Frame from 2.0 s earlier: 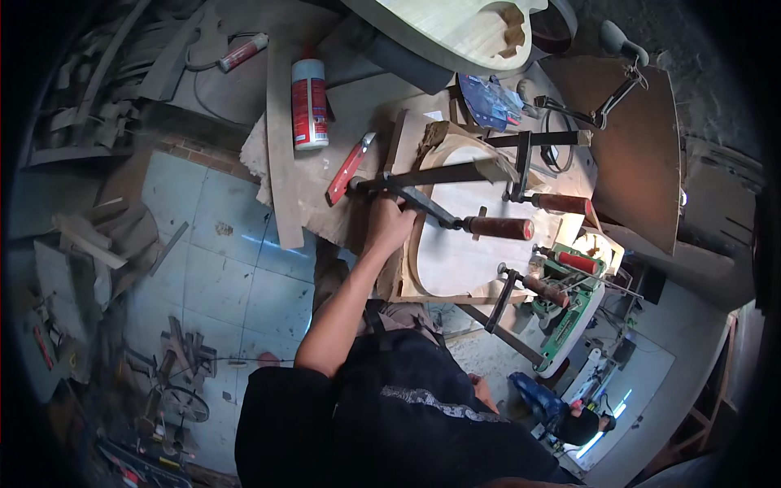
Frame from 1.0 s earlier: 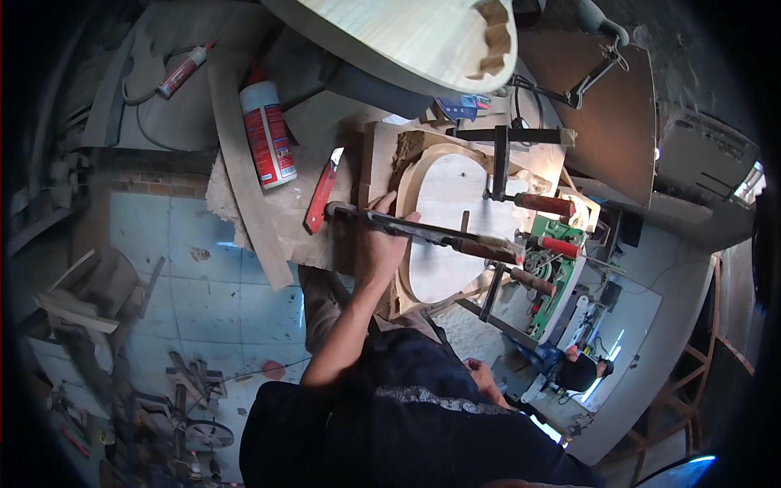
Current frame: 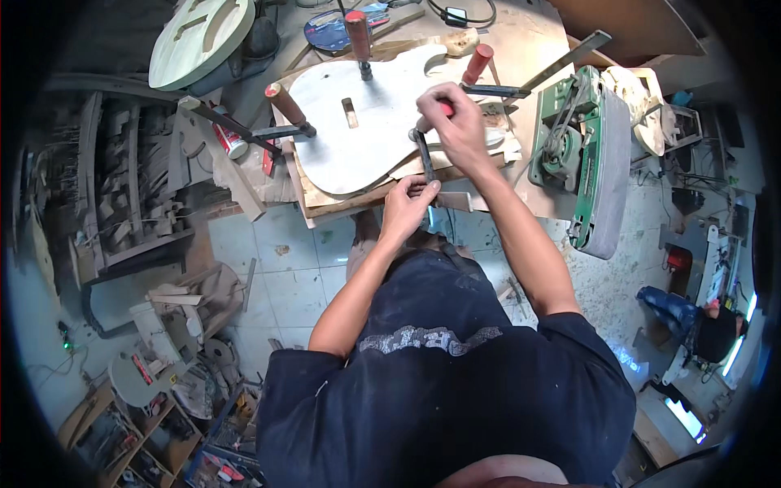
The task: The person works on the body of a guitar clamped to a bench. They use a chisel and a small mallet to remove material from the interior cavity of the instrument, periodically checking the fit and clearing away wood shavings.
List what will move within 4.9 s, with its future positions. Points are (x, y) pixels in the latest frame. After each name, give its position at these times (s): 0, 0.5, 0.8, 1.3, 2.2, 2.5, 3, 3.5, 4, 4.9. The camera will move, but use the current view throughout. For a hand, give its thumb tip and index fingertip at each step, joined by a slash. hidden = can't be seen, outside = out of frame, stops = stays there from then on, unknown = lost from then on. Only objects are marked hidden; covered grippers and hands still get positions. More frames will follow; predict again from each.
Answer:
right hand: (420, 103)/(424, 99) (402, 102)/(423, 110) (425, 108)/(437, 101) (433, 111)/(436, 108) (430, 107)/(431, 100) (431, 111)/(446, 105) (437, 99)/(446, 94) (426, 110)/(444, 109) (437, 110)/(446, 97) (438, 97)/(448, 92)

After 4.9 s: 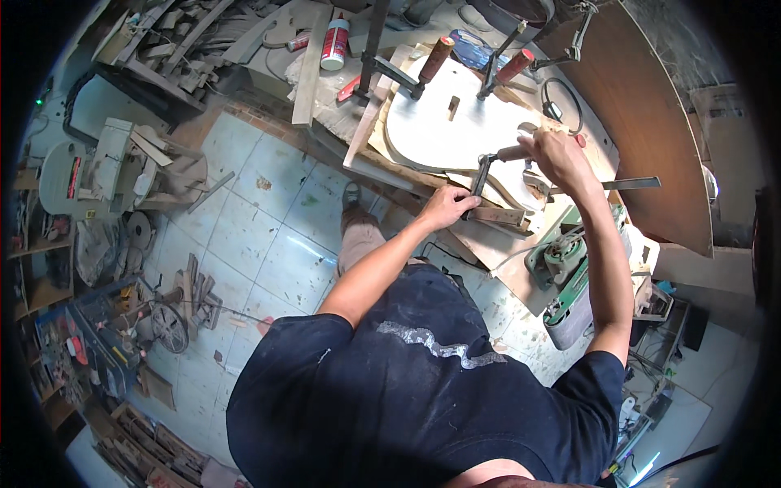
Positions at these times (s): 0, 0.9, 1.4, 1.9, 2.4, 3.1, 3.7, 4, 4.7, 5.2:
left hand: (478, 201)/(471, 204) (474, 199)/(467, 204) (466, 196)/(458, 197) (521, 153)/(506, 150) (518, 154)/(507, 149) (476, 191)/(487, 156) (473, 197)/(474, 147) (472, 201)/(477, 148) (503, 166)/(499, 153) (511, 163)/(504, 154)
right hand: (530, 145)/(535, 148) (518, 143)/(537, 145) (535, 154)/(542, 141) (484, 204)/(491, 196) (488, 205)/(485, 207) (495, 205)/(492, 209) (480, 211)/(487, 211) (464, 219)/(478, 216) (470, 215)/(475, 219) (471, 213)/(475, 218)

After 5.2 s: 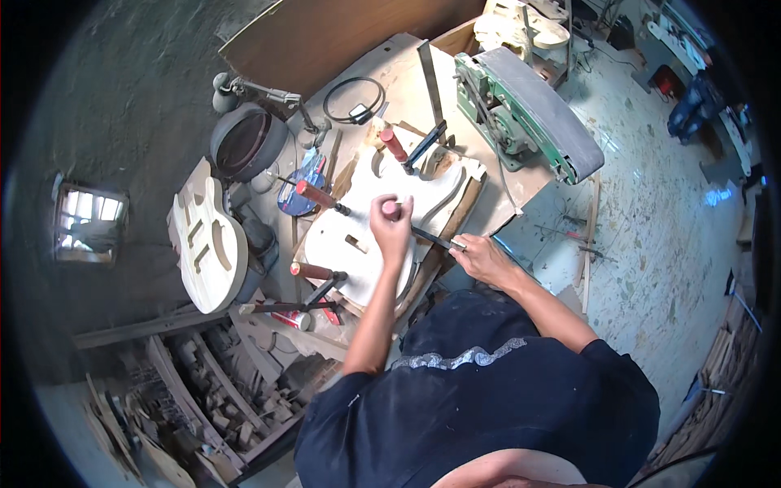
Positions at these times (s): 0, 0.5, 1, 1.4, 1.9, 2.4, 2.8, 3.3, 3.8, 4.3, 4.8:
F-clamp with worn red handle: (417, 232) (411, 230) (415, 230) (416, 231) (415, 229) (421, 236) (423, 234) (414, 226) (425, 237) (431, 241) (433, 237)
left hand: (408, 202)/(399, 206) (409, 200)/(399, 212) (416, 212)/(400, 215) (414, 219)/(398, 218) (416, 215)/(402, 218) (410, 199)/(403, 215) (421, 200)/(412, 215) (418, 198)/(413, 208) (425, 228)/(420, 224) (427, 222)/(425, 226) (431, 223)/(427, 218)
right hand: (452, 252)/(458, 248) (453, 252)/(459, 248) (454, 251)/(456, 243) (453, 253)/(456, 246) (455, 251)/(459, 248) (456, 252)/(461, 248) (460, 253)/(466, 247) (407, 214)/(396, 205) (381, 239)/(402, 231) (403, 241)/(412, 220) (383, 228)/(401, 218)

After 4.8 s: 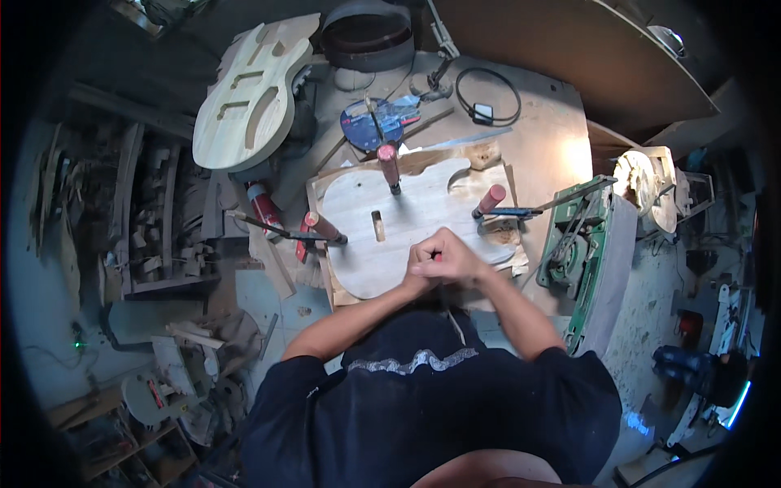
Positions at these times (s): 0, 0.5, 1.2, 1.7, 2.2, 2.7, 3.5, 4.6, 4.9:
F-clamp with worn red handle: (444, 287) (444, 299) (443, 300) (441, 291) (442, 294) (445, 303) (446, 301) (443, 297) (447, 305)
right hand: (420, 254)/(440, 260) (417, 244)/(427, 261) (414, 243)/(430, 260) (412, 259)/(435, 264) (418, 279)/(443, 266) (414, 248)/(433, 264) (415, 246)/(433, 260) (414, 269)/(436, 269) (419, 244)/(432, 258)

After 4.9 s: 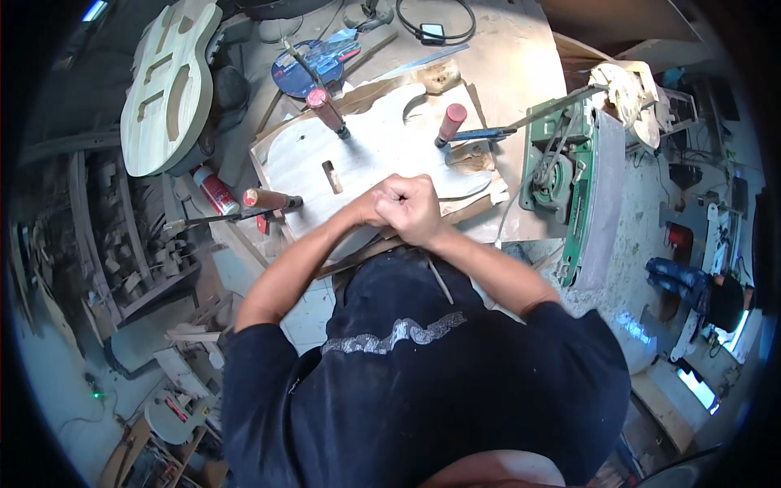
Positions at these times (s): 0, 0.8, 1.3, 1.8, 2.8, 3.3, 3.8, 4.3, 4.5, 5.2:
F-clamp with worn red handle: (426, 254) (418, 242) (404, 216) stops
left hand: (411, 213)/(409, 203) (413, 206)/(409, 189) (343, 242)/(331, 220) (298, 240)/(294, 239) (304, 235)/(302, 230) (307, 232)/(304, 224) (305, 242)/(301, 232) (322, 260)/(317, 244) (331, 251)/(328, 237) (354, 160)/(330, 140)
right hand: (380, 193)/(399, 206) (383, 180)/(395, 192) (468, 186)/(469, 191) (446, 184)/(459, 185) (458, 251)/(467, 255) (353, 238)/(353, 230) (377, 232)/(358, 222) (420, 281)/(418, 273) (432, 279)/(431, 271) (427, 162)/(422, 134)

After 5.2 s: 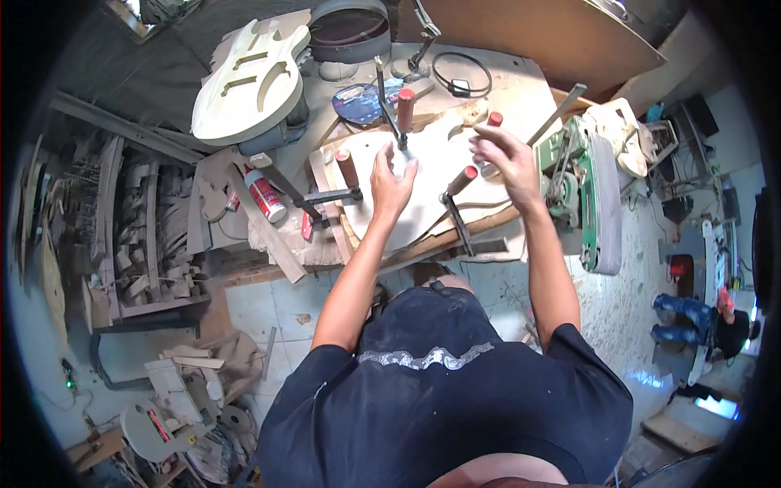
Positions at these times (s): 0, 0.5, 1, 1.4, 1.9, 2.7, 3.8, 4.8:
F-clamp with red handle: (402, 120) (387, 94) (390, 96) (388, 98) (387, 97) (391, 95) (387, 112) (387, 112)
left hand: (413, 163)/(393, 147) (409, 119)/(401, 118) (413, 122)/(406, 122) (410, 124)/(400, 118) (414, 126)/(407, 119) (421, 119)/(407, 115) (356, 192)/(348, 183) (358, 200)/(358, 190)
right hand: (482, 144)/(476, 129) (380, 112)/(397, 119) (382, 116)/(403, 118) (378, 95)/(396, 111) (379, 94)/(398, 111) (383, 111)/(403, 113) (342, 173)/(330, 150) (339, 191)/(351, 187)

